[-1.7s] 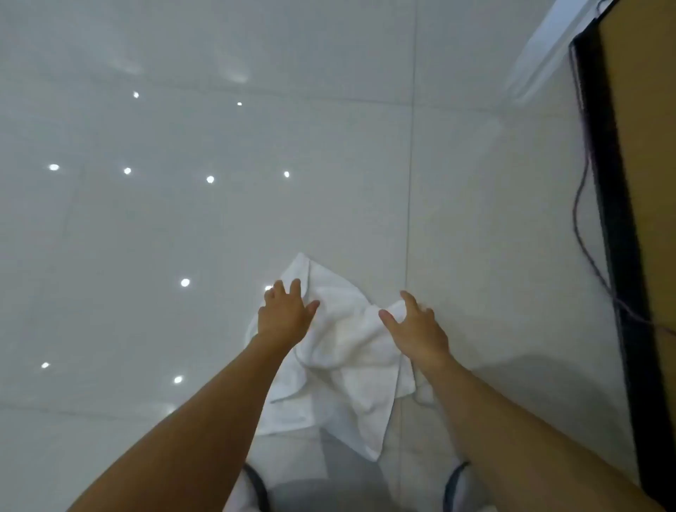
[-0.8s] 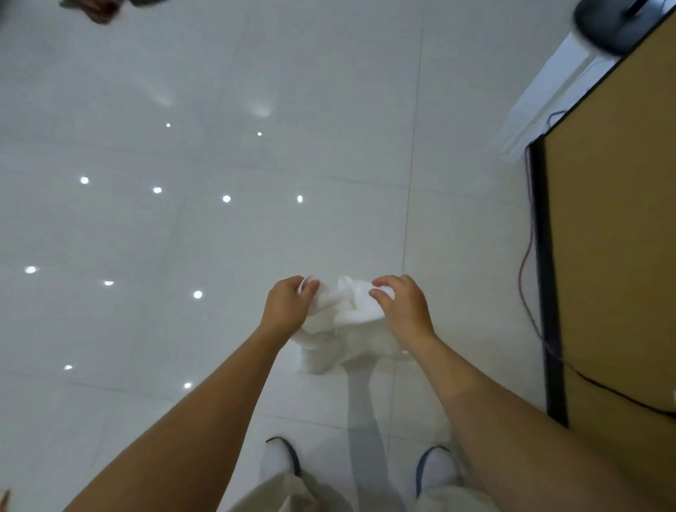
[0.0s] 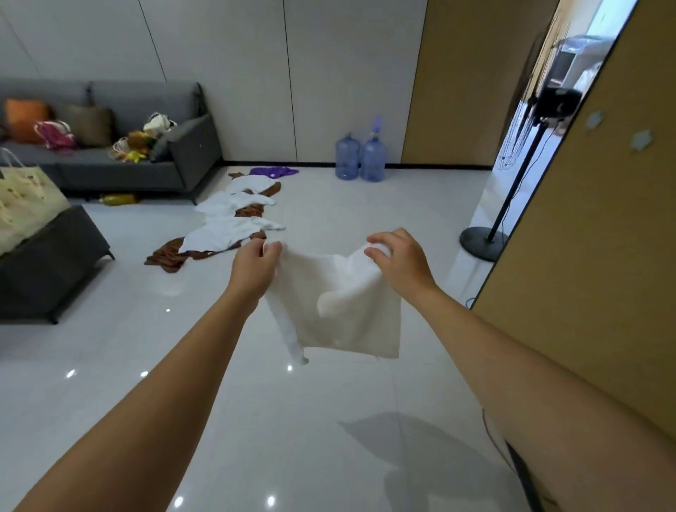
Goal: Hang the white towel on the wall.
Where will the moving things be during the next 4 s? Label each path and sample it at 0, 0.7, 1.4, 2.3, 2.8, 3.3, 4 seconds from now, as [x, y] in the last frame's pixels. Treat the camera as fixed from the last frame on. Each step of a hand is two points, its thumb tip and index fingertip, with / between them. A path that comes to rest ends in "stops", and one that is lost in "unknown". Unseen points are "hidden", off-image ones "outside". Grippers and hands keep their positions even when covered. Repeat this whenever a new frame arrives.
white towel: [338, 303] [360, 185] [340, 120] [355, 89] [339, 83] [325, 75] [307, 65]
left hand: [276, 241]/[276, 258] [299, 140]/[300, 152] [305, 97]/[307, 107] [328, 81]/[329, 86] [319, 78]/[317, 84] [308, 74]/[304, 71] [284, 65]/[281, 61]
right hand: [369, 248]/[368, 241] [375, 149]/[374, 142] [358, 106]/[358, 101] [365, 91]/[367, 84] [349, 82]/[350, 74] [336, 78]/[335, 71] [315, 78]/[310, 70]

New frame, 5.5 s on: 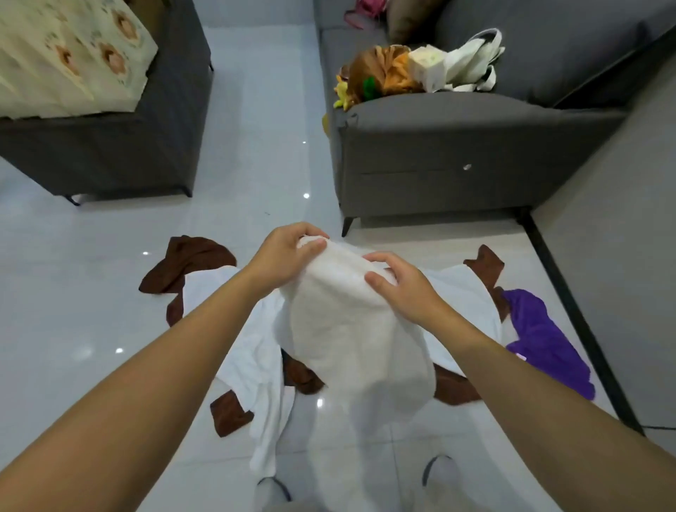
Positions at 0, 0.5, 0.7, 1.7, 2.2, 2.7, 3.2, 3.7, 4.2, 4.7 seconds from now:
white towel: [354, 333] [343, 323] [336, 322] [339, 323] [338, 313] [334, 304] [347, 327] [340, 321] stops
left hand: [324, 237]/[330, 238] [324, 310]/[325, 306] [308, 298]/[307, 298] [326, 296]/[326, 294] [334, 282]/[330, 274] [324, 278]/[321, 270] [347, 309]/[345, 299] [328, 288]/[328, 295] [338, 296]/[335, 294] [314, 299]/[314, 288]
right hand: [364, 272]/[363, 261] [351, 306]/[348, 302] [344, 316]/[340, 309] [341, 307]/[339, 295] [355, 297]/[353, 285] [345, 302]/[345, 297] [346, 299]/[345, 299] [348, 306]/[347, 293] [349, 295]/[345, 285] [370, 284]/[367, 277]

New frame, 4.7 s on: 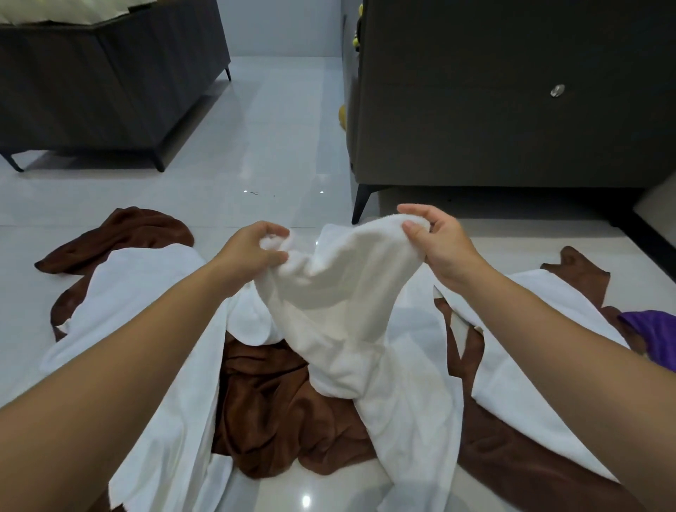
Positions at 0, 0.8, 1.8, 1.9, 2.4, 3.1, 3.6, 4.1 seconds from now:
white towel: [340, 301] [385, 222] [352, 223] [352, 221] [353, 228] [368, 211] outside hidden
left hand: [284, 252]/[288, 231] [227, 145]/[237, 130] [238, 148]/[238, 125] [233, 148]/[231, 129] [229, 141]/[223, 135] [256, 146]/[252, 149] outside unknown
right hand: [403, 220]/[397, 207] [502, 131]/[498, 113] [478, 157]/[479, 130] [484, 155]/[483, 132] [480, 156]/[484, 141] [488, 157]/[497, 149] outside unknown

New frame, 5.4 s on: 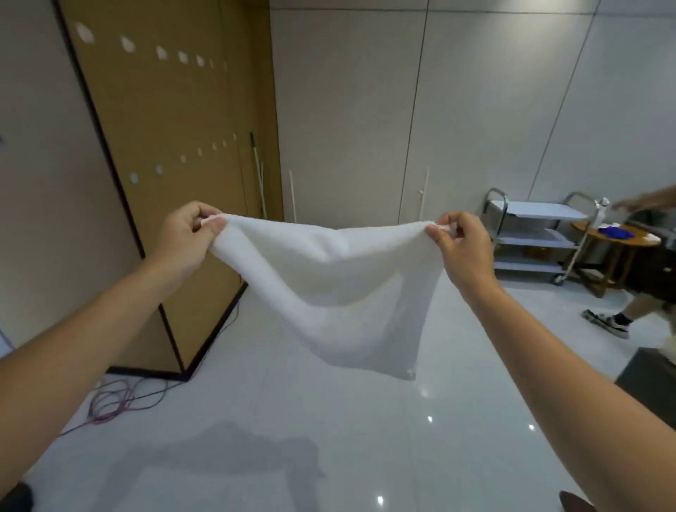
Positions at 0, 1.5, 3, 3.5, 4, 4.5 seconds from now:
white towel: [343, 290] [265, 144] [225, 114] [205, 137] [165, 133] [152, 129]
left hand: [221, 214]/[225, 219] [190, 73]/[197, 76] [188, 75]/[196, 76] [172, 97]/[173, 95] [130, 95]/[141, 98] [114, 89]/[130, 95]
right hand: [428, 226]/[436, 227] [289, 85]/[290, 80] [227, 74]/[231, 73] [203, 94]/[198, 95] [165, 101]/[162, 98] [139, 88]/[139, 88]

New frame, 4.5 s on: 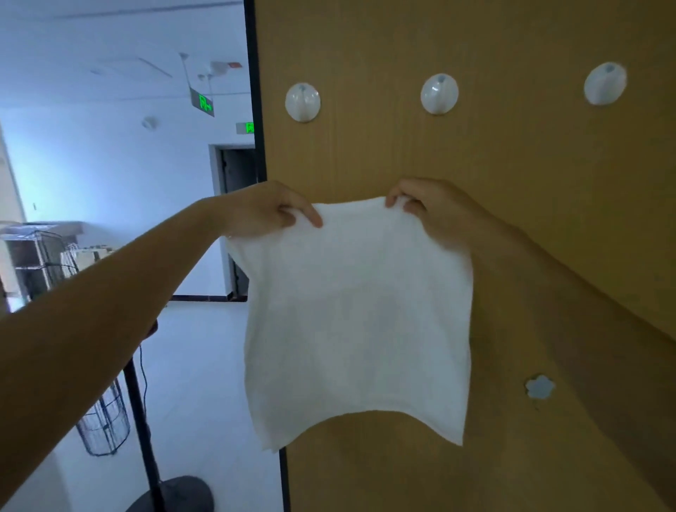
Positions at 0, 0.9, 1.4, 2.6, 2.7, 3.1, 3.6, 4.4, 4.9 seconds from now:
white towel: [357, 317] [315, 235] [312, 227] [312, 261] [312, 262] [321, 260] [314, 252] [305, 255] [305, 255]
left hand: [292, 214]/[321, 228] [267, 110]/[292, 94] [268, 99]/[279, 85] [296, 129]/[290, 133] [300, 140]/[295, 135] [281, 198]/[287, 175] [283, 177]/[276, 149] [287, 178]/[279, 141] [285, 229]/[275, 191]
right hand: [407, 203]/[386, 208] [331, 98]/[316, 93] [307, 83]/[325, 100] [317, 110]/[319, 118] [310, 113]/[317, 113] [326, 135]/[326, 120] [338, 136]/[327, 122] [311, 157]/[324, 115] [312, 217]/[329, 167]

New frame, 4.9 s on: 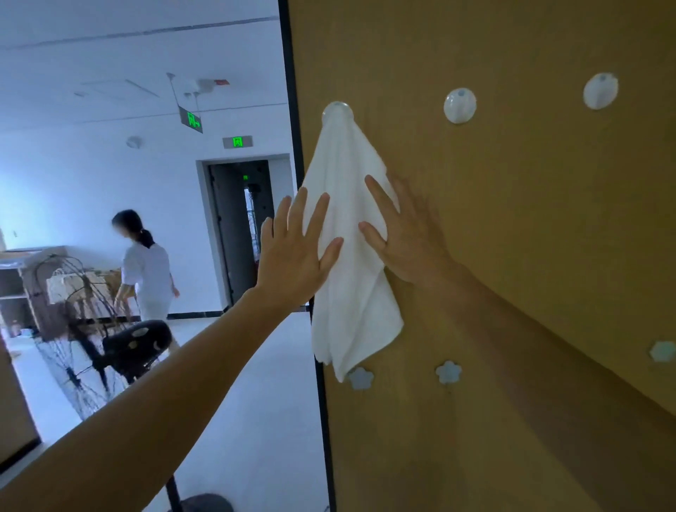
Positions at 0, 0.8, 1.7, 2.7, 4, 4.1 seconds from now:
left hand: [342, 233]/[324, 201] outside unknown
right hand: [361, 221]/[373, 177] outside unknown

